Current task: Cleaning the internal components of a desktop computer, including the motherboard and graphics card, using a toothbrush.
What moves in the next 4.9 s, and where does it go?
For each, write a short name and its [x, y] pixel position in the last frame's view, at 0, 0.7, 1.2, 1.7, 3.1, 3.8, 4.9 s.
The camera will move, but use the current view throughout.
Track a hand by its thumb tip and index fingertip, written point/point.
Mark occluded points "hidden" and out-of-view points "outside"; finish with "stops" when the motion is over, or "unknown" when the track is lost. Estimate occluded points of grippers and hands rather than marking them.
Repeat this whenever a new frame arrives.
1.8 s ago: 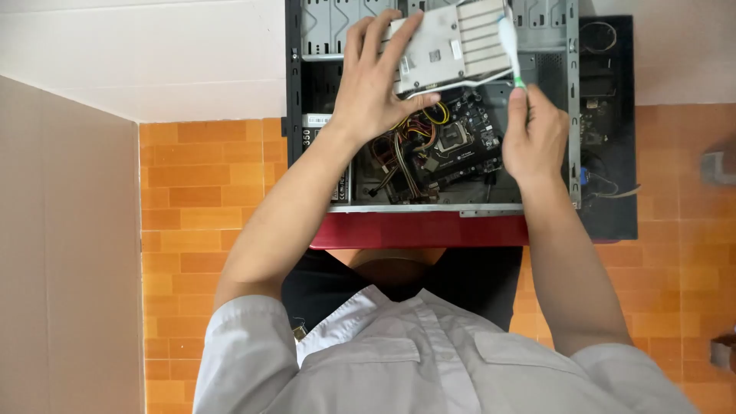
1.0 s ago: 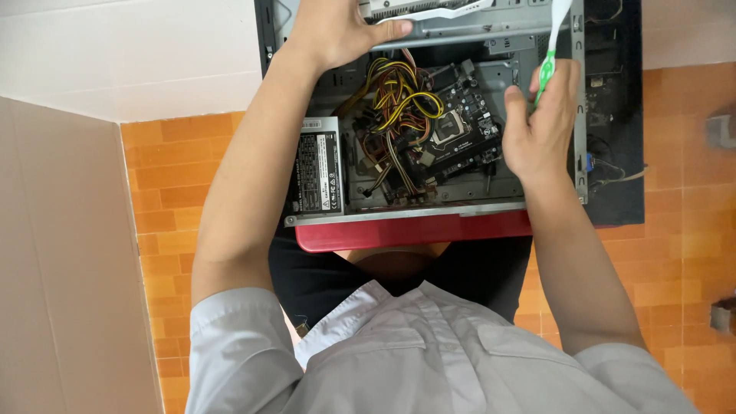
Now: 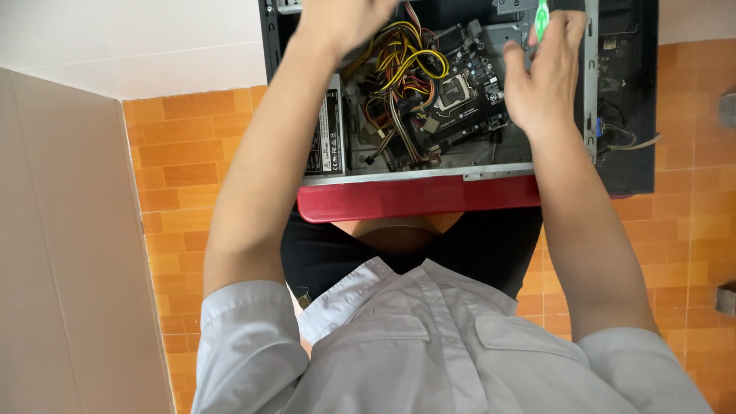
green and white toothbrush: [542, 14] [464, 45] [482, 16] [475, 28] [477, 20] [487, 17] [486, 18]
yellow and black power cable bundle: [412, 63] [420, 42] [429, 15] [433, 23] [436, 18] [434, 4] [431, 5]
left hand: [436, 3]/[420, 4] [406, 57]/[409, 19] [409, 59]/outside [441, 60]/[450, 23] [442, 14]/[433, 9] [442, 13]/outside [443, 7]/outside
right hand: [515, 43]/[532, 40] [474, 77]/[489, 88] [485, 46]/[501, 70] [480, 58]/[497, 81] [481, 41]/[500, 78] [490, 27]/[512, 76] [495, 22]/[519, 76]

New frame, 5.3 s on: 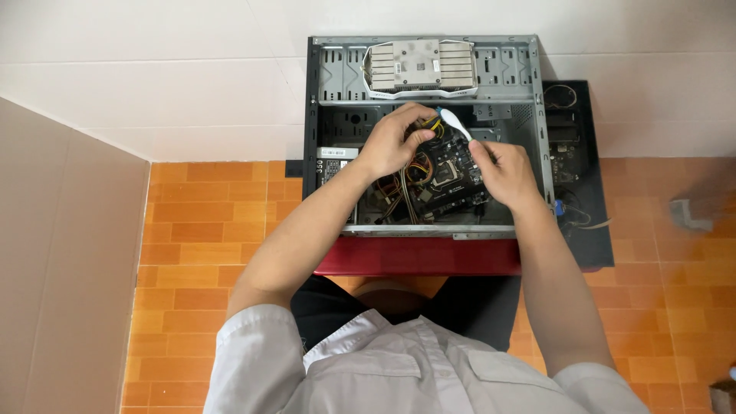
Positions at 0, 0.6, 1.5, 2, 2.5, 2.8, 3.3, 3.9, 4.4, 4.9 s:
right hand: [474, 142]/[489, 177] [479, 144]/[476, 170] stops

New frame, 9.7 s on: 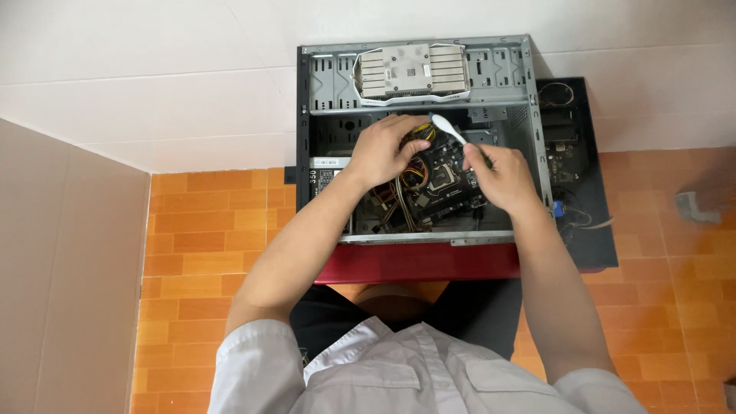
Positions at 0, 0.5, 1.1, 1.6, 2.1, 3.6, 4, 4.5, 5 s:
green and white toothbrush: [462, 139] [458, 145] [456, 143] [456, 144] [456, 148] [476, 144] [485, 144] [472, 148] [464, 149]
yellow and black power cable bundle: [423, 133] [419, 134] [417, 135] [416, 135] [416, 138] [418, 175] [425, 175] [434, 159] [434, 152]
left hand: [427, 143]/[428, 122] [428, 143]/[426, 124] [428, 145]/[425, 123] [429, 148]/[425, 123] [429, 150]/[426, 127] [420, 215]/[412, 201] [428, 206]/[417, 199] [437, 157]/[427, 163] [431, 143]/[437, 153]
right hand: [469, 150]/[466, 174] [467, 152]/[464, 176] [467, 152]/[463, 175] [466, 151]/[462, 174] [464, 155]/[461, 177] [471, 165]/[473, 166] [482, 158]/[483, 160] [479, 171]/[479, 177] [465, 165]/[483, 185]

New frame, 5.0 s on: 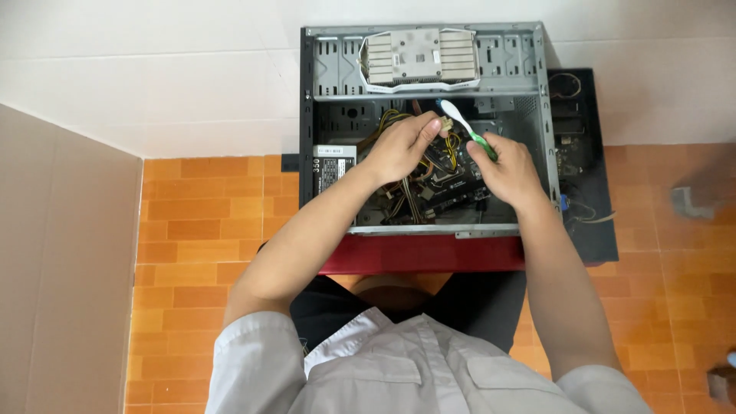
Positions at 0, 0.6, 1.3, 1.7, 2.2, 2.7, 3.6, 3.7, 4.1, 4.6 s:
right hand: [470, 147]/[487, 167] [479, 138]/[476, 165] [477, 139]/[473, 163] [480, 137]/[474, 162] [475, 139]/[469, 164] [476, 139]/[470, 163] [475, 142]/[472, 165] [475, 143]/[472, 165] [472, 143]/[468, 165] [477, 141]/[474, 165]

